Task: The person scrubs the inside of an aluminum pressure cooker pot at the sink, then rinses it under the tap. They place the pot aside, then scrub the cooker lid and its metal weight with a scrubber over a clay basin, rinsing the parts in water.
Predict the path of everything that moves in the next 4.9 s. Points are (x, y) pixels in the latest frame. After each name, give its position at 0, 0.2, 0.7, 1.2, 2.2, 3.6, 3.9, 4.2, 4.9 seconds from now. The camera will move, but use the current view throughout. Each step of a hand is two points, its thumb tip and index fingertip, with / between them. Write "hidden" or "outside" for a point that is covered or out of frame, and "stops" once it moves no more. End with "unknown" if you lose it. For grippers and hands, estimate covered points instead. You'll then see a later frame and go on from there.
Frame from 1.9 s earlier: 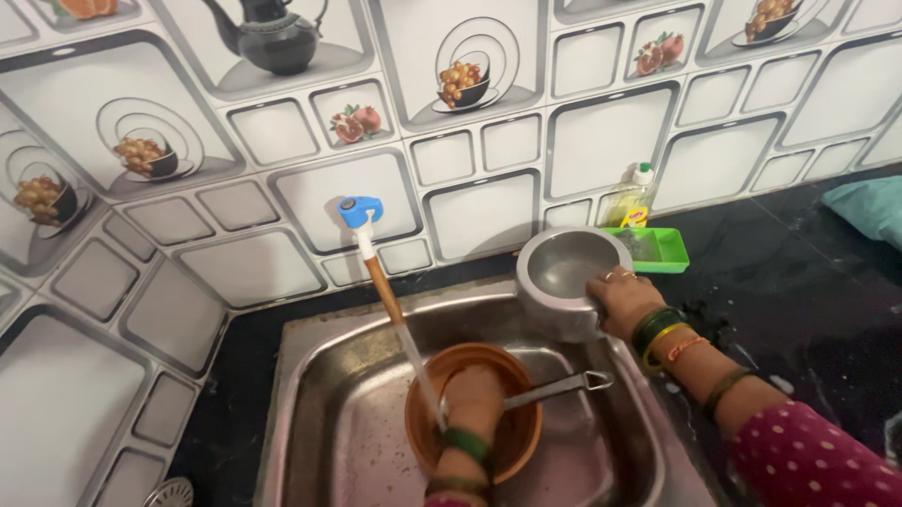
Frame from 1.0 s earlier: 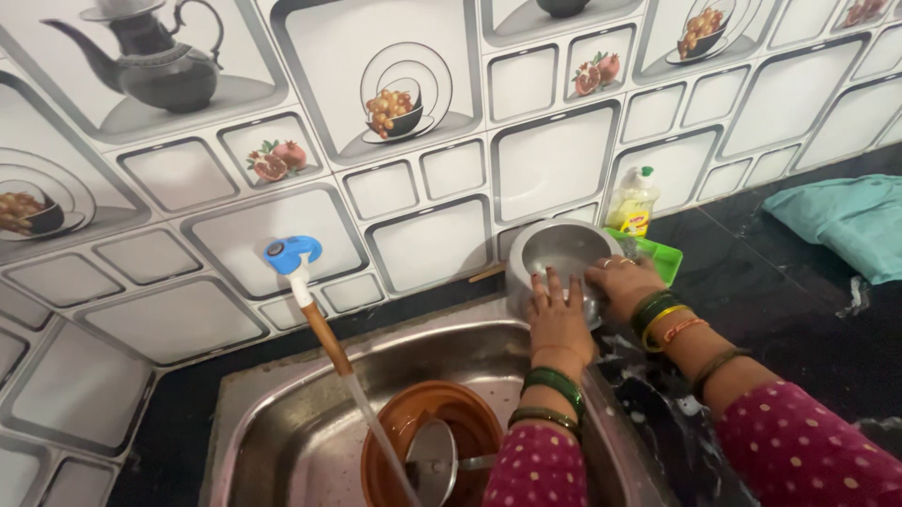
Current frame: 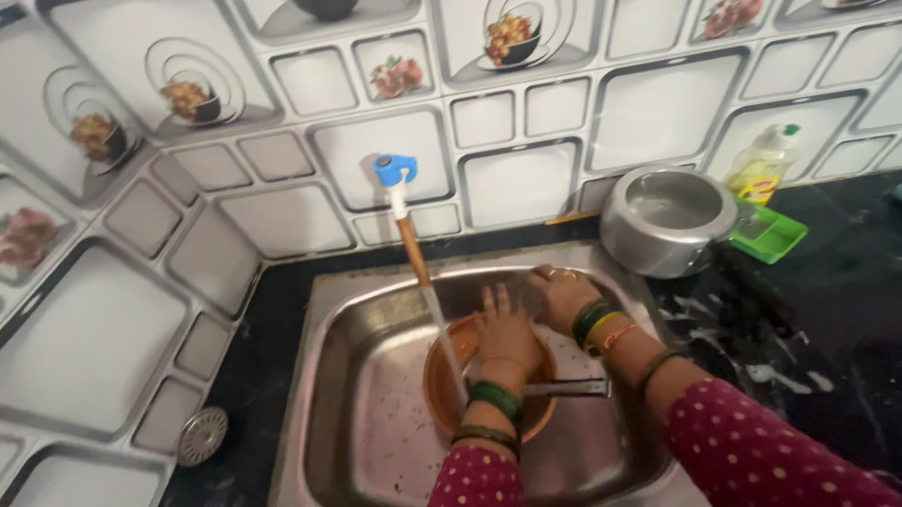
round terracotta-colored basin: (488, 383) (488, 383) (492, 386) (485, 394) (459, 334) (457, 299) (459, 297) (461, 293) (467, 275)
left hand: (534, 329)/(520, 296) (504, 389)/(503, 368) (464, 416)/(453, 397) (427, 422)/(424, 421) (402, 355)/(392, 341) (397, 308)/(395, 302) (401, 305)/(402, 299) (405, 300)/(402, 295) (418, 293)/(405, 289)
right hand: (537, 319)/(528, 277) (523, 362)/(523, 332) (525, 386)/(539, 353) (551, 396)/(557, 388) (534, 306)/(527, 303) (531, 252)/(525, 256) (527, 250)/(524, 255) (522, 249)/(525, 251) (540, 237)/(529, 240)

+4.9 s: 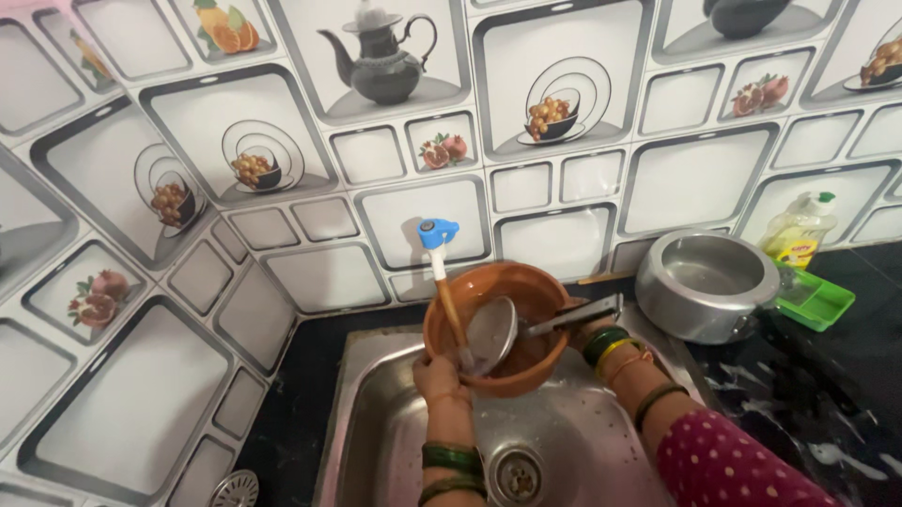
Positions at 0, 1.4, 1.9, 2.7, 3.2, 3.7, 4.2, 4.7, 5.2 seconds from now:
round terracotta-colored basin: (498, 328) (506, 316) (510, 317) (507, 312) (513, 315) (504, 318) (523, 336) (568, 382) (656, 371)
left hand: (450, 346)/(437, 342) (428, 295)/(408, 293) (459, 211)/(422, 198) (456, 211)/(434, 210) (439, 227)/(439, 210) (416, 292)/(397, 302) (460, 345)/(459, 332) (498, 376)/(499, 365) (562, 344)/(566, 331)
right hand: (571, 292)/(560, 295) (566, 297)/(567, 301) (566, 303)/(563, 310) (566, 299)/(568, 303) (572, 297)/(568, 303) (572, 302)/(574, 307) (593, 323)/(593, 324) (644, 362)/(638, 367) (753, 374)/(742, 378)

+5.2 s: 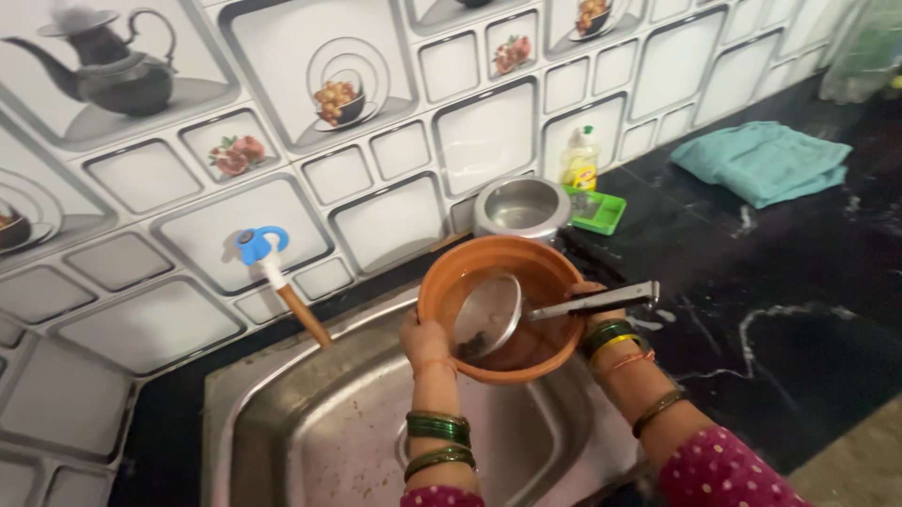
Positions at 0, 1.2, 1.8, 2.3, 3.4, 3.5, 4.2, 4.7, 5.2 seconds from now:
round terracotta-colored basin: (503, 308) (640, 274) stops
pressure cooker lid with black handle: (488, 315) (603, 285) (580, 277) (579, 281) (619, 271) (620, 274) (597, 272) (616, 281) (630, 282)
left hand: (430, 312)/(431, 300) (562, 285)/(533, 256) (584, 233)/(578, 238) (577, 238)/(566, 241) (637, 166)/(637, 159) (633, 168)/(636, 162) (592, 168)/(591, 167) (620, 177)/(624, 167) (652, 177)/(655, 175)
right hand: (582, 283)/(575, 289) (711, 240)/(725, 228) (651, 192)/(647, 201) (644, 275)/(633, 273) (638, 124)/(631, 141) (648, 135)/(632, 143) (660, 267)/(654, 268) (622, 109)/(611, 126) (645, 148)/(640, 142)

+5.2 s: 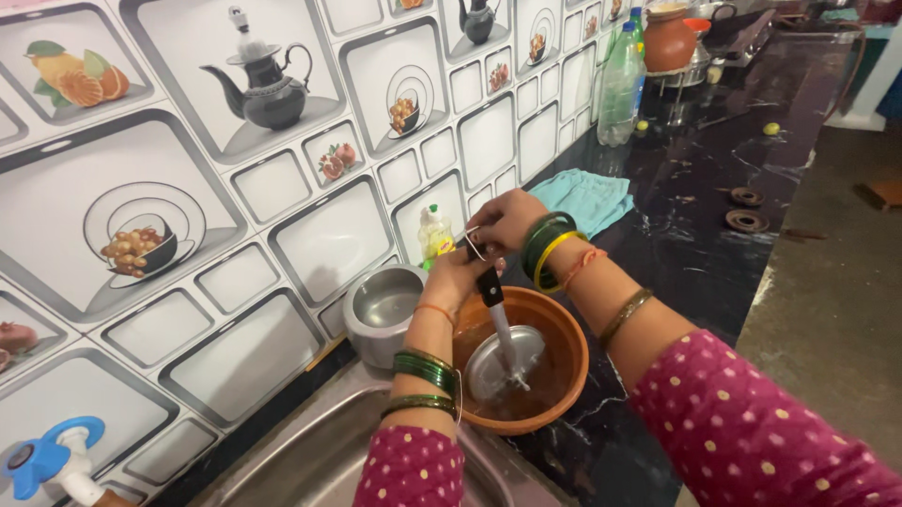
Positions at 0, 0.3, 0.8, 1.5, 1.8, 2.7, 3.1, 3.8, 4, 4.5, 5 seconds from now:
pressure cooker lid with black handle: (506, 365) (510, 370) (509, 369) (490, 390) (497, 372) (504, 381) (487, 374) (471, 335) (471, 338) (481, 315) (499, 314)
left hand: (493, 258)/(496, 255) (500, 268)/(491, 279) (491, 320)/(437, 287) (435, 336)/(417, 324) (456, 308)/(457, 300) (489, 319)/(482, 304) (469, 328)/(467, 331) (432, 317)/(428, 312) (423, 323)/(427, 314) (420, 329)/(428, 323) (412, 339)/(422, 333)
right hand: (478, 236)/(473, 230) (488, 224)/(497, 221) (487, 257)/(480, 261) (491, 326)/(482, 334) (448, 270)/(441, 283) (444, 291)/(454, 275) (483, 312)/(472, 314) (456, 273)/(444, 277) (417, 273)/(408, 275) (338, 327)/(332, 331) (350, 354)/(345, 354)

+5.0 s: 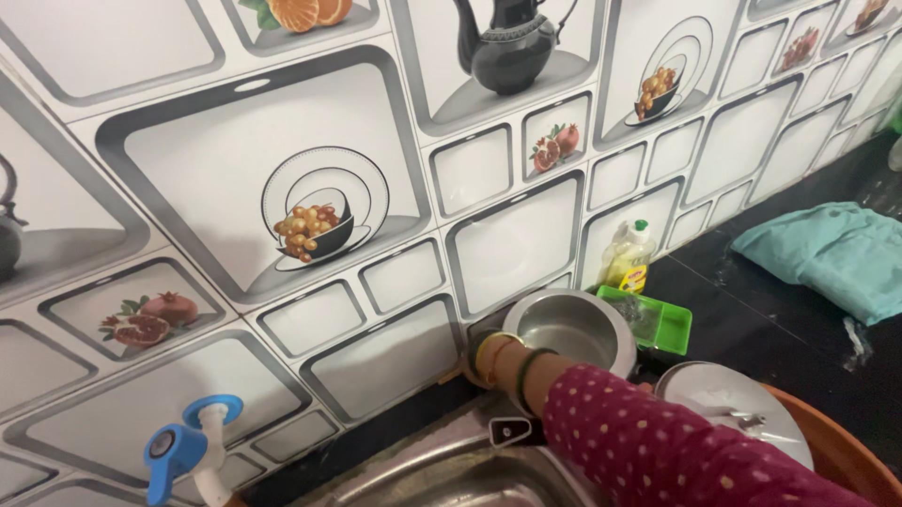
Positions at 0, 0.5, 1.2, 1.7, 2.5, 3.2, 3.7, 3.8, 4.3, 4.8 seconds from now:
pressure cooker lid with black handle: (733, 421) (733, 420) (698, 431) (748, 430) (729, 410) (751, 397) (758, 389) (752, 390) (746, 391) (778, 413)
yellow-orange toothbrush: (451, 373) (438, 381) (698, 228) (846, 379) (876, 497) (851, 408) (840, 408) (874, 416) (854, 421) (809, 421)
left hand: (584, 401)/(597, 395) (590, 405)/(604, 398) (608, 395)/(633, 385) (672, 401)/(679, 381) (668, 388)/(670, 363) (705, 362)/(693, 347) (678, 346)/(688, 342) (661, 340)/(677, 343) (645, 329)/(672, 341) (681, 335)/(712, 354)
right hand: (492, 379)/(485, 375) (454, 380)/(440, 385) (723, 214)/(764, 155) outside outside outside (880, 450)/(843, 407) outside/(873, 410) (889, 457)/(858, 424) (862, 453)/(837, 424)

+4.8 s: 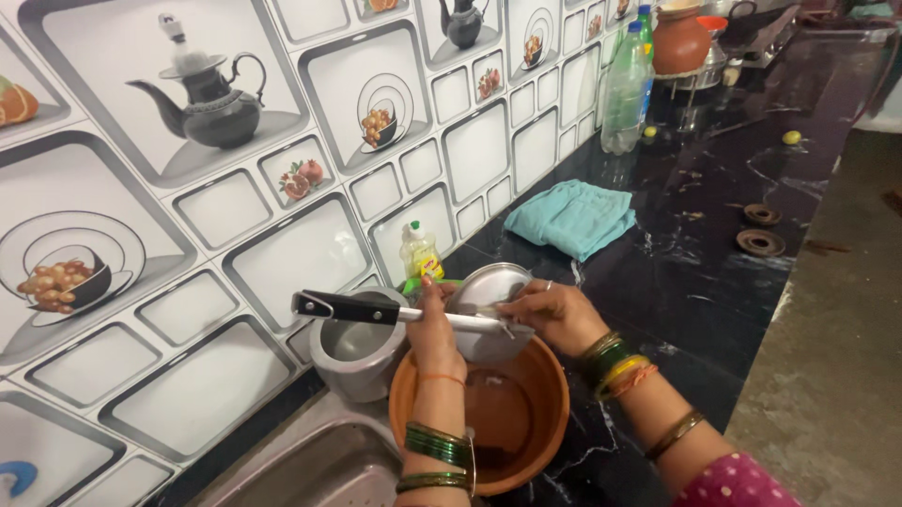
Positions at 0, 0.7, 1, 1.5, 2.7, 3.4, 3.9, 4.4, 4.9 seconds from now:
pressure cooker lid with black handle: (492, 313) (494, 320) (490, 319) (484, 313) (498, 304) (505, 296) (507, 300) (510, 300) (515, 303)
yellow-orange toothbrush: (500, 310) (509, 314) (522, 314) (511, 312) (529, 311) (529, 307) (530, 299) (541, 299) (560, 286)
left hand: (422, 278)/(450, 287) (434, 283)/(457, 293) (427, 286)/(452, 295) (389, 321)/(431, 304) (446, 317)/(468, 305) (470, 303)/(486, 291) (474, 307)/(487, 294) stops
right hand: (527, 320)/(509, 305) (537, 321)/(522, 314) (540, 321)/(524, 313) (526, 337)/(512, 317) (533, 327)/(529, 306) (532, 323)/(529, 302) (534, 314)/(530, 296) (560, 308)/(543, 297) (553, 293)/(545, 291)

